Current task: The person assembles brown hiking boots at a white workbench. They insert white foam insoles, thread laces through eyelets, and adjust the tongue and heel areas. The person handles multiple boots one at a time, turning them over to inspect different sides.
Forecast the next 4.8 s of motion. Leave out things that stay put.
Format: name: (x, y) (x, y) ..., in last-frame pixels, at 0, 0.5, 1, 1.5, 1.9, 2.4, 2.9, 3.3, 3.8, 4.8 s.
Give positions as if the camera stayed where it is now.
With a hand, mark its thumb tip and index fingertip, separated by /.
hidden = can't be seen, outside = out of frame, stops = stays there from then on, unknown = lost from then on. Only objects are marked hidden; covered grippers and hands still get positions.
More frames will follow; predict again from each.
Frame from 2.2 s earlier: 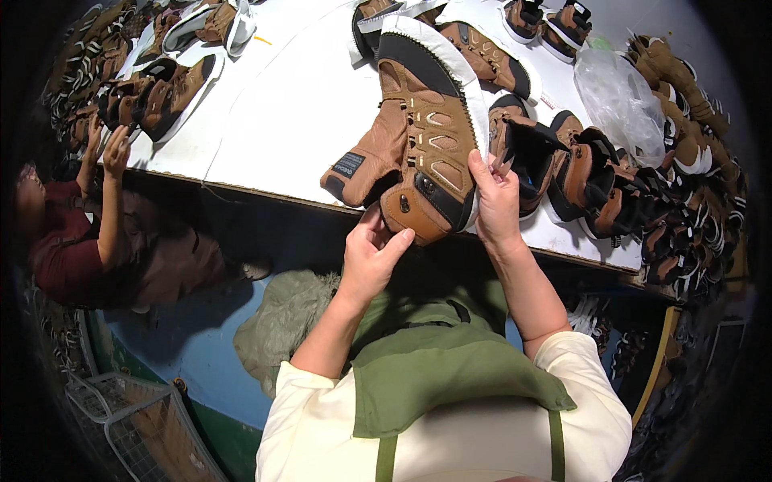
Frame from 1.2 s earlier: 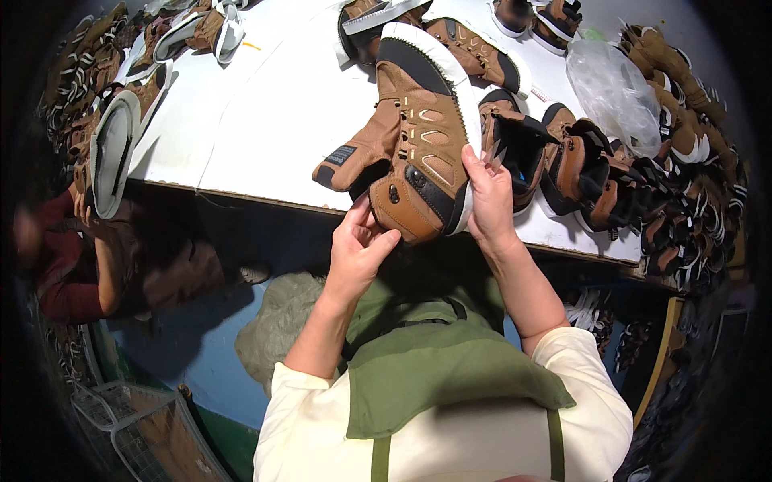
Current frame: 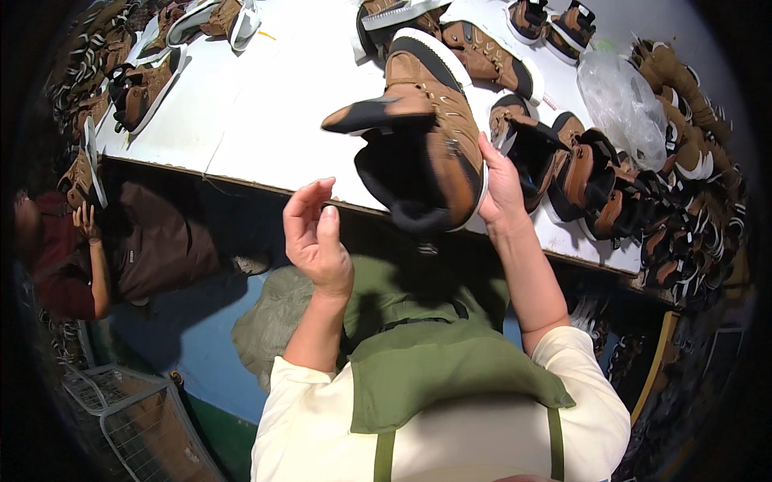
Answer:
brown hiking boot upper: (428, 133) (468, 111) (481, 112) (497, 121) (499, 123) (504, 127) (500, 132) (502, 133) (498, 136) (485, 137)
left hand: (335, 211)/(322, 179) (493, 247)/(495, 210) (492, 260)/(503, 234) (506, 274)/(516, 256) (509, 275)/(519, 257) (514, 281)/(522, 258) (514, 280)/(525, 262) (513, 287)/(523, 264) (510, 286)/(521, 269) (499, 286)/(511, 266)
right hand: (480, 133)/(452, 127) (468, 144)/(442, 143) (470, 148)/(451, 153) (476, 149)/(461, 159) (474, 152)/(465, 166) (473, 158)/(466, 176) (467, 160)/(456, 168) (469, 160)/(458, 171) (475, 165)/(462, 177) (475, 178)/(455, 171)

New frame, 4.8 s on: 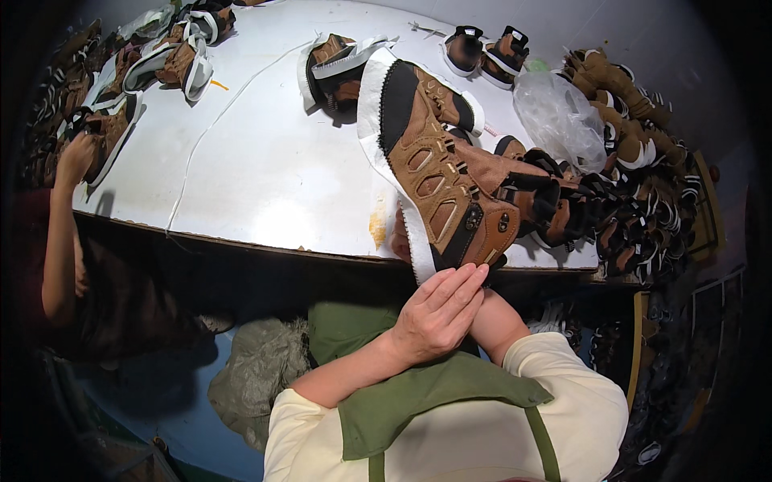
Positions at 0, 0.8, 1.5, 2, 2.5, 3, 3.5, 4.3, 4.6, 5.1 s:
brown hiking boot upper: (437, 175) (424, 177) (433, 180) (420, 167) (340, 166) (337, 173) (324, 175) (355, 160) (349, 160) (337, 161)
small metal thread snips: hidden hidden hidden hidden (422, 180) (418, 191) (405, 187) hidden hidden hidden
left hand: (470, 307)/(477, 287) (410, 202)/(411, 185) (361, 193)/(364, 196) (356, 264)/(349, 252) (297, 264)/(298, 238) (300, 255)/(298, 238) (287, 258)/(281, 240) (389, 268)/(383, 258) (369, 238)/(365, 234) (358, 239)/(348, 237)
right hand: (431, 214)/(411, 210) (397, 233)/(399, 200) (419, 206)/(404, 206) (427, 193)/(405, 183) (396, 172)/(381, 187) (394, 180)/(378, 200) (379, 176)/(362, 187) (356, 174)/(332, 175) (352, 169)/(326, 171) (347, 176)/(322, 178)

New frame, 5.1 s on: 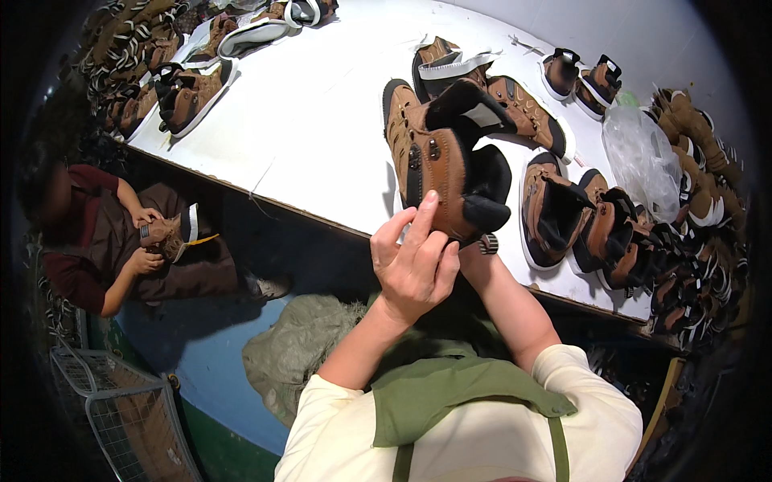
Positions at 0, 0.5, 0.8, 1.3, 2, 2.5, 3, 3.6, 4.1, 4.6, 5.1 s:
brown hiking boot upper: (439, 163) (405, 138) (394, 141) (385, 125) (378, 127) (370, 128) (370, 131) (395, 136) (419, 155) (455, 174) (457, 179)
small metal thread snips: hidden (475, 169) (449, 173) (431, 172) hidden hidden hidden (440, 168) (491, 176) hidden hidden
left hand: (448, 240)/(440, 236) (327, 219)/(337, 212) (373, 237)/(367, 237) (406, 177)/(393, 179) (407, 176)/(396, 168) (406, 180)/(392, 157) (399, 185)/(389, 176) (342, 207)/(339, 204) (330, 203)/(333, 181) (483, 229)/(441, 175) (463, 240)/(415, 198)
right hand: (443, 178)/(419, 175) (452, 152)/(437, 151) (430, 156)/(415, 169) (412, 160)/(403, 170) (381, 170)/(388, 173) (390, 171)/(397, 177) (386, 162)/(391, 175) (423, 151)/(416, 170) (473, 156)/(453, 151) (454, 170)/(431, 160) (457, 192)/(435, 180)

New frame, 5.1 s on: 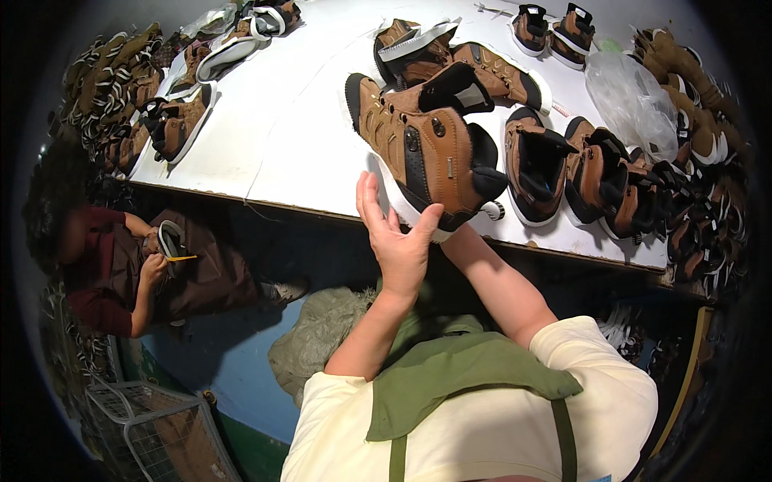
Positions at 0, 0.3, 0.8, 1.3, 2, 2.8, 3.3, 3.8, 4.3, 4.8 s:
brown hiking boot upper: (422, 147) (422, 156) (388, 156) (349, 158) (351, 164) (359, 164) (362, 162) stops
left hand: (433, 204)/(382, 173) (415, 195)/(409, 176) (381, 180)/(368, 161) (367, 186)/(349, 171) (376, 192)/(355, 180) (388, 192)/(372, 194) stops
right hand: (429, 161)/(404, 153) (433, 173)/(409, 164) (448, 203)/(434, 206) (412, 195)/(399, 170) (409, 201)/(402, 176) (422, 201)/(418, 181) (427, 201)/(422, 183) (425, 206)/(424, 187) unknown

